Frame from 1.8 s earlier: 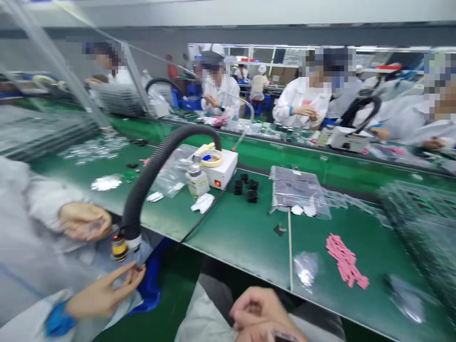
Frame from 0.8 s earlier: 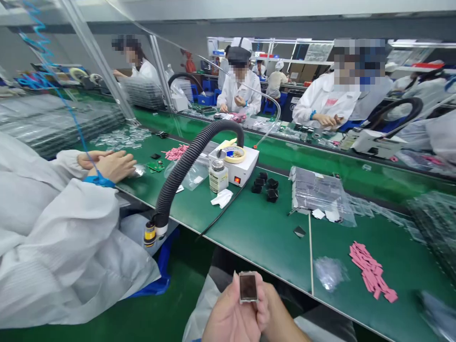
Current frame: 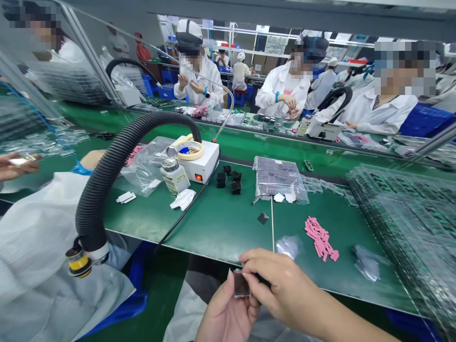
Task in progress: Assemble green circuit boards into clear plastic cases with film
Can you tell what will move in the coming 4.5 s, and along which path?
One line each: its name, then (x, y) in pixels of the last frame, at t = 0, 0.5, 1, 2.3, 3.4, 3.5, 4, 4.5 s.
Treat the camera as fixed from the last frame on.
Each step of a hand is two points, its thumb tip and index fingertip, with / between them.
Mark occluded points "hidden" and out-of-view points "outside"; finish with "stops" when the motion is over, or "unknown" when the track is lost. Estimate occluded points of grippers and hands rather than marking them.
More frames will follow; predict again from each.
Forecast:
clear plastic case with dark screen: (241, 285) (242, 285) (244, 285) (239, 274) (240, 279) (240, 278) (242, 279) (243, 280)
small white tabbed sheet: hidden hidden hidden (285, 214) (254, 270) (254, 270) stops
left hand: (237, 274)/(247, 270) (237, 273)/(248, 273) (239, 272)/(250, 279) (233, 265)/(249, 265) (234, 264)/(251, 267) (234, 264)/(252, 266) (235, 264)/(251, 269) (236, 265)/(252, 271)
right hand: (250, 276)/(247, 289) (248, 276)/(240, 285) (245, 267)/(246, 281) (285, 220)/(286, 215) (256, 284)/(257, 282) (256, 284)/(256, 282) (257, 292)/(257, 282) (256, 287)/(257, 292)

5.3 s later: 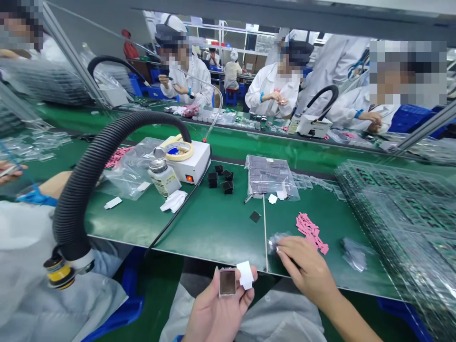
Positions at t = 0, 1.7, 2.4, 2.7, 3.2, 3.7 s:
clear plastic case with dark screen: (227, 282) (154, 337) (211, 286) (208, 288) (209, 287) (210, 283)
small white tabbed sheet: (245, 275) hidden (212, 293) (213, 292) (213, 289) (212, 283)
left hand: (222, 266)/(240, 275) (143, 331)/(166, 313) (206, 276)/(218, 272) (206, 278)/(220, 270) (206, 277)/(221, 267) (207, 274)/(220, 267)

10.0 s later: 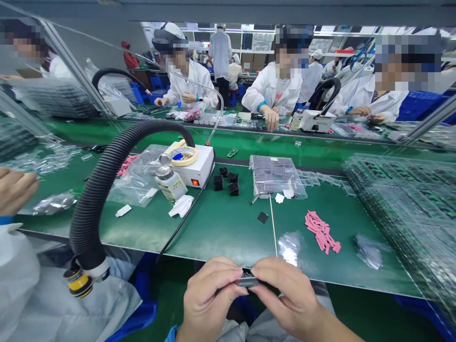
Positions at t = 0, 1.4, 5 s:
left hand: (244, 288)/(248, 280) (245, 275)/(248, 273) unknown
right hand: (260, 291)/(253, 278) (257, 300)/(252, 274) unknown

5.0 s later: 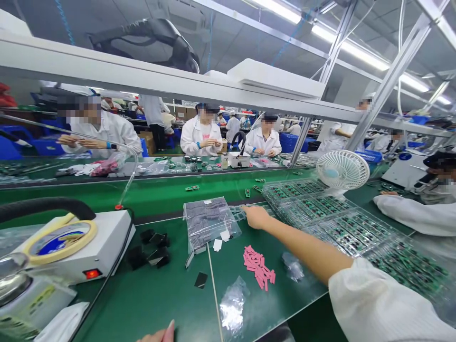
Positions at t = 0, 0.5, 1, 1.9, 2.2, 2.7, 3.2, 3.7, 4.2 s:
empty clear plastic case: hidden (254, 216) (250, 232) (201, 294) (177, 309) (174, 329) stops
empty clear plastic case: hidden hidden hidden (235, 293) (261, 222) (264, 234) stops
dark square film: (201, 280) (201, 280) (201, 280) (201, 280) (201, 280) (203, 287) (200, 338) outside outside

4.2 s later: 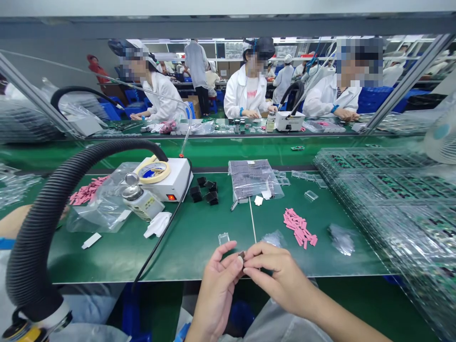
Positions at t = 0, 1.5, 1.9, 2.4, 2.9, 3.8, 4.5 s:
dark square film: (241, 259) (232, 262) (231, 269) (230, 270) (227, 272) (241, 279) (236, 267)
left hand: (240, 258)/(234, 243) (225, 258)/(227, 244) (225, 267)/(229, 244) (224, 266)/(228, 246) (221, 266)/(226, 249) (236, 271)/(236, 256) (247, 272)/(235, 250)
right hand: (248, 271)/(241, 278) (245, 264)/(246, 277) (242, 280)/(242, 293) (240, 280)/(239, 293) (235, 282)/(237, 296) (250, 265)/(252, 276) (249, 275)/(241, 276)

